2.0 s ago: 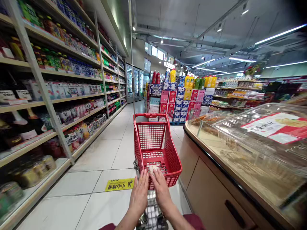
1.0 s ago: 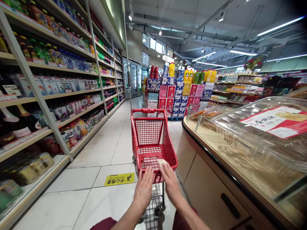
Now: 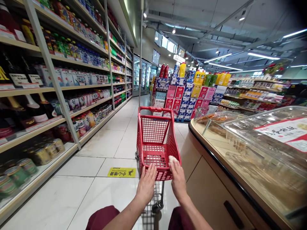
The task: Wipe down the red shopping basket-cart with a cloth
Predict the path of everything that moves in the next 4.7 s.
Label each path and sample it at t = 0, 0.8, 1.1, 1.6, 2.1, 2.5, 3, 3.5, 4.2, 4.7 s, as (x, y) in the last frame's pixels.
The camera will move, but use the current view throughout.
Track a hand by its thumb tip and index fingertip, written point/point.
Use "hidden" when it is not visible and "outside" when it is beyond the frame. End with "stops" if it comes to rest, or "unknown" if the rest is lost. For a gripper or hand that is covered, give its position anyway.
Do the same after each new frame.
red shopping cart: (157, 147) (157, 146) (157, 147) (158, 146) (157, 145) (158, 145) (158, 144) (156, 150) (146, 153) (145, 151)
small white cloth: (172, 160) (161, 162) (162, 162) (174, 160) (165, 160) (177, 158) (169, 160) (191, 162) (182, 154) (167, 149)
left hand: (153, 182)/(157, 168) (154, 183)/(157, 168) (153, 182)/(157, 167) (152, 180)/(155, 166) (147, 178)/(151, 164) (144, 177)/(149, 162) (148, 177)/(150, 163) (158, 170)/(162, 156) (154, 169)/(156, 154) (149, 165)/(152, 152)
right hand: (170, 174)/(166, 164) (169, 175)/(165, 166) (170, 173)/(165, 163) (171, 172)/(168, 161) (169, 173)/(164, 162) (173, 170)/(170, 159) (174, 175)/(169, 165) (194, 176)/(188, 162) (179, 162)/(176, 151) (171, 157)/(167, 148)

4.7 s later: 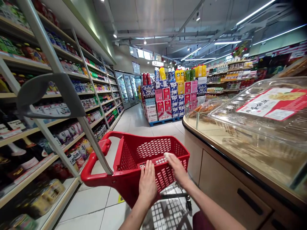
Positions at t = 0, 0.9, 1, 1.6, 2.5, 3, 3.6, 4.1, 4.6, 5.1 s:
red shopping cart: (146, 165) (144, 170) (143, 168) (143, 166) (141, 164) (142, 161) (142, 162) (143, 165) (142, 165) (140, 168)
small white cloth: (167, 156) (128, 165) (124, 165) (131, 162) (172, 151) (177, 167) (172, 153) (160, 178) (147, 174) (125, 168)
left hand: (154, 179)/(154, 164) (117, 185)/(122, 168) (114, 184)/(121, 166) (112, 183)/(116, 165) (125, 177)/(126, 163) (139, 176)/(140, 162) (138, 178)/(140, 162) (134, 177)/(136, 162) (123, 179)/(126, 163) (108, 180)/(115, 167)
right hand: (174, 163)/(168, 155) (139, 174)/(130, 164) (134, 176)/(125, 167) (135, 171)/(128, 162) (170, 161)/(166, 152) (185, 178)/(176, 169) (180, 172)/(173, 164) (165, 182)/(156, 176) (154, 181)/(145, 176) (133, 186)/(124, 182)

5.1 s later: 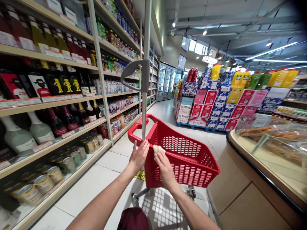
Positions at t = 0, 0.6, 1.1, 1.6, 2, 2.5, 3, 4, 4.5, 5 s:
small white cloth: (158, 150) (154, 157) (165, 157) (172, 168) (182, 168) (191, 162) (205, 180) (207, 161) (198, 160) (206, 161)
left hand: (144, 152)/(151, 145) (145, 153)/(151, 145) (155, 155)/(160, 147) (159, 159)/(164, 149) (167, 163)/(171, 152) (177, 168)/(181, 157) (181, 173)/(184, 159) (181, 175)/(182, 160) stops
right hand: (161, 169)/(155, 161) (155, 170)/(150, 163) (167, 170)/(162, 162) (177, 175)/(171, 167) (187, 178)/(182, 169) (199, 180)/(194, 170) (213, 188)/(206, 177) (213, 171)/(205, 161) (208, 173)/(201, 162) (211, 173)/(205, 161)

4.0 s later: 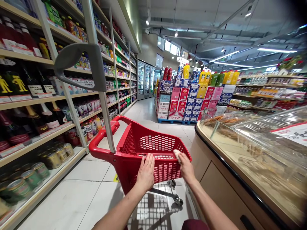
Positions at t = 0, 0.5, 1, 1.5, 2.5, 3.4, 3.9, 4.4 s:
red shopping cart: (145, 157) (146, 156) (146, 156) (145, 156) (144, 155) (156, 156) (154, 157) (156, 154)
small white cloth: (177, 153) (169, 154) (176, 153) (184, 154) (172, 154) (171, 154) (187, 154) (187, 153)
left hand: (153, 172)/(154, 157) (153, 172)/(155, 156) (152, 173)/(155, 157) (152, 173)/(156, 157) (145, 171)/(152, 156) (156, 172)/(163, 157) (149, 168)/(155, 152) (154, 168)/(157, 153)
right hand: (181, 161)/(175, 153) (177, 164)/(171, 155) (180, 163)/(175, 154) (184, 162)/(178, 152) (173, 158)/(168, 154) (183, 165)/(176, 157) (188, 163)/(182, 154) (189, 161)/(183, 152)

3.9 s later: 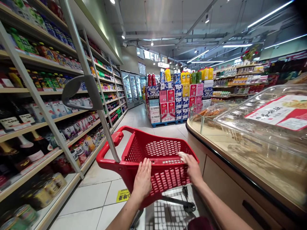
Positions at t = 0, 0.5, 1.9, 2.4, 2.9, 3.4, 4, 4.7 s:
small white cloth: (183, 155) (182, 154) (181, 156) (170, 156) (186, 155) (164, 156) (151, 159) (127, 159)
left hand: (148, 179)/(151, 161) (152, 178)/(153, 161) (154, 179)/(154, 161) (154, 179)/(154, 161) (155, 178)/(154, 161) (147, 176)/(147, 159) (125, 177)/(127, 162) (119, 176)/(122, 159)
right hand: (185, 164)/(178, 156) (185, 162)/(178, 154) (184, 164)/(176, 156) (185, 165)/(175, 157) (185, 163)/(177, 154) (172, 165)/(163, 157) (157, 167)/(149, 159) (136, 166)/(126, 156)

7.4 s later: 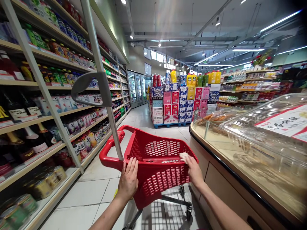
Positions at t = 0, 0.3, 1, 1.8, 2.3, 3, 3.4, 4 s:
red shopping cart: (153, 165) (153, 164) (154, 161) (152, 160) (152, 161) (148, 164) (144, 158) (147, 156)
small white cloth: (184, 157) (165, 158) (134, 163) (155, 153) (156, 148) (163, 153) (157, 149) (158, 145)
left hand: (135, 176)/(139, 161) (132, 175)/(137, 161) (131, 167)/(133, 158) (145, 152)/(145, 146) (151, 156)/(154, 146) (159, 156)/(163, 150) (154, 151)/(158, 144) (160, 152)/(161, 145)
right hand: (186, 167)/(178, 157) (172, 173)/(164, 164) (139, 175)/(131, 166) (162, 167)/(154, 156) (168, 151)/(166, 145) (168, 153)/(167, 145) (168, 151)/(165, 143) (168, 148)/(165, 140)

